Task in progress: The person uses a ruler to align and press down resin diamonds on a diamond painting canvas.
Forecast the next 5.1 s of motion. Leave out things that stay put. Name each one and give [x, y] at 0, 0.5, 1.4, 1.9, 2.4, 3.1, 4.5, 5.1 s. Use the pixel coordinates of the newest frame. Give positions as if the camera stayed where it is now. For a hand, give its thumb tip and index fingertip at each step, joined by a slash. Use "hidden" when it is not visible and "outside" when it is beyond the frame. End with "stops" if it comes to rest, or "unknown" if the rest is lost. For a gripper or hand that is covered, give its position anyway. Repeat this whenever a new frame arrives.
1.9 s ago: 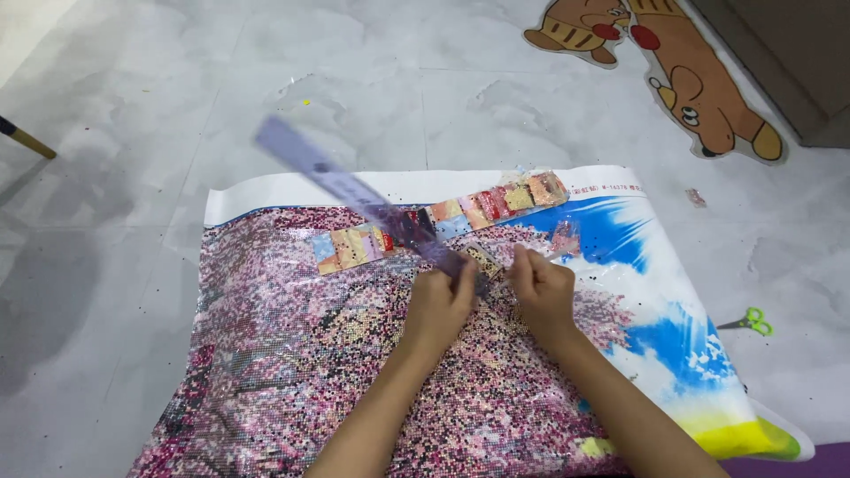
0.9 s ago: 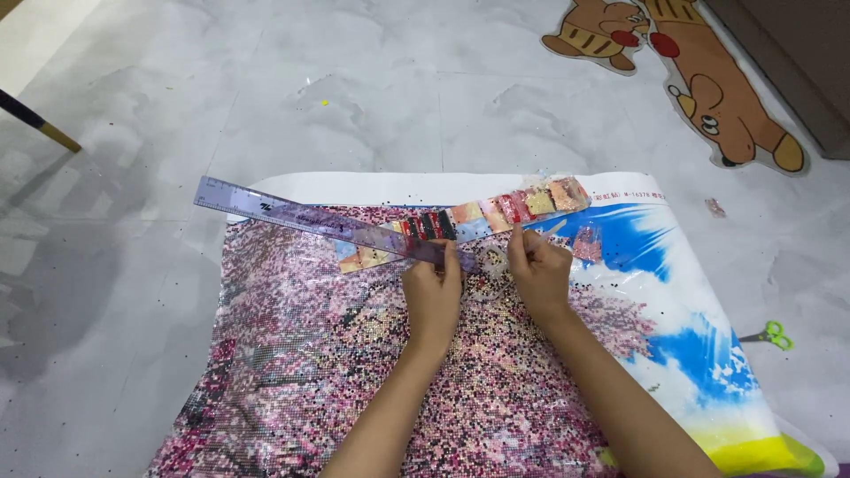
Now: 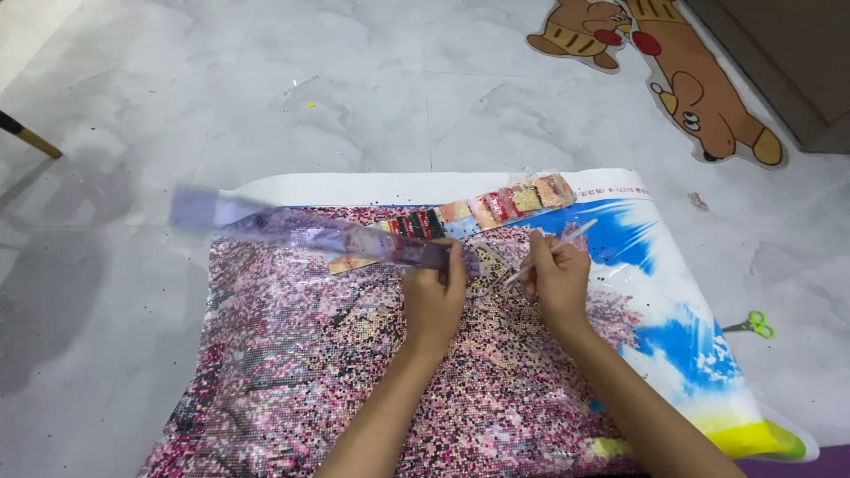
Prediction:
translucent purple ruler: [325, 235] [419, 184] [426, 185] [321, 223] [333, 221] [336, 219] [346, 211] [366, 199]
white diamond applicator pen: [550, 252] [540, 266] [546, 313] [550, 341] [528, 340] [521, 336] [543, 240] [532, 243]
left hand: [463, 254]/[466, 253] [488, 273]/[486, 291] [488, 277]/[487, 294] [431, 244]/[447, 253] [436, 248]/[450, 256] [437, 249]/[453, 260] [458, 252]/[460, 255] [474, 258]/[473, 258]
right hand: [537, 234]/[529, 268] [514, 257]/[512, 293] [493, 275]/[501, 297] [519, 307]/[513, 271] [500, 314]/[495, 286] [502, 306]/[490, 280] [509, 230]/[505, 258] [502, 237]/[504, 266]

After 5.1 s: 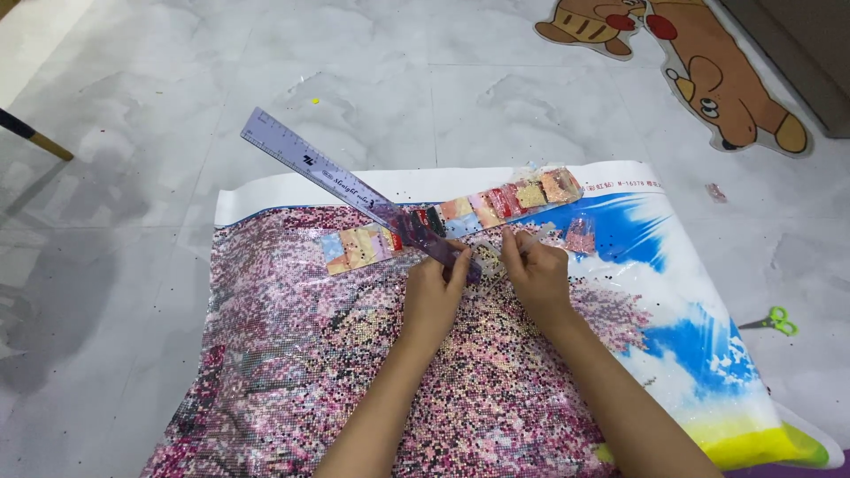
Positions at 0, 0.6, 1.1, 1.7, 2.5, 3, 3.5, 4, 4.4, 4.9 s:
translucent purple ruler: [361, 198] [364, 196] [366, 195] [357, 199] [423, 191] [430, 193] [432, 198] [422, 198] [326, 204] [304, 316]
white diamond applicator pen: [534, 240] [526, 244] [532, 241] [541, 241] [552, 276] [553, 291] [555, 305] [557, 320] [521, 376] [541, 333]
left hand: [473, 257]/[472, 257] [471, 259]/[471, 258] [469, 259]/[471, 260] [469, 255]/[471, 257] [486, 289]/[485, 306] [485, 297]/[487, 310] [482, 291]/[482, 311] [483, 285]/[481, 310] [420, 244]/[433, 257] [425, 355]/[440, 366]
right hand: [502, 234]/[505, 265] [498, 238]/[502, 269] [506, 235]/[501, 263] [530, 223]/[513, 255] [517, 273]/[509, 300] [504, 288]/[508, 314] [525, 290]/[513, 320] [509, 305]/[516, 322] [498, 356]/[491, 321] [503, 326]/[528, 279]

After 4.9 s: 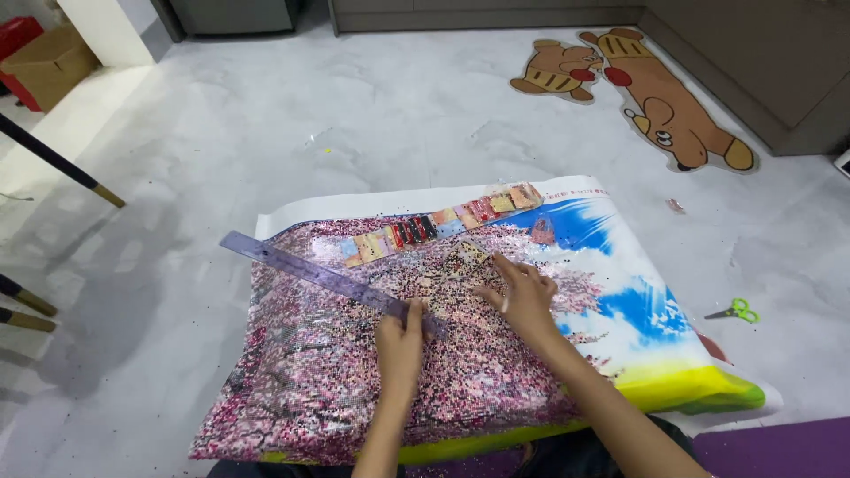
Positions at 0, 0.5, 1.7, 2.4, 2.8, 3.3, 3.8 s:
translucent purple ruler: [332, 283] [346, 293] [350, 280] [369, 267] [354, 237] [352, 226] [351, 225]
white diamond applicator pen: [506, 296] [500, 311] [578, 304] [515, 252] [501, 247] [496, 242] [495, 242]
left hand: [419, 309]/[431, 321] [424, 326]/[436, 337] [427, 312]/[434, 329] [439, 282]/[450, 290] [440, 257]/[450, 262] stops
right hand: [477, 291]/[494, 259] [469, 306]/[485, 276] [557, 278]/[538, 267] [485, 249]/[496, 274] [481, 242]/[484, 263] [473, 239]/[476, 252] [473, 237]/[470, 249]

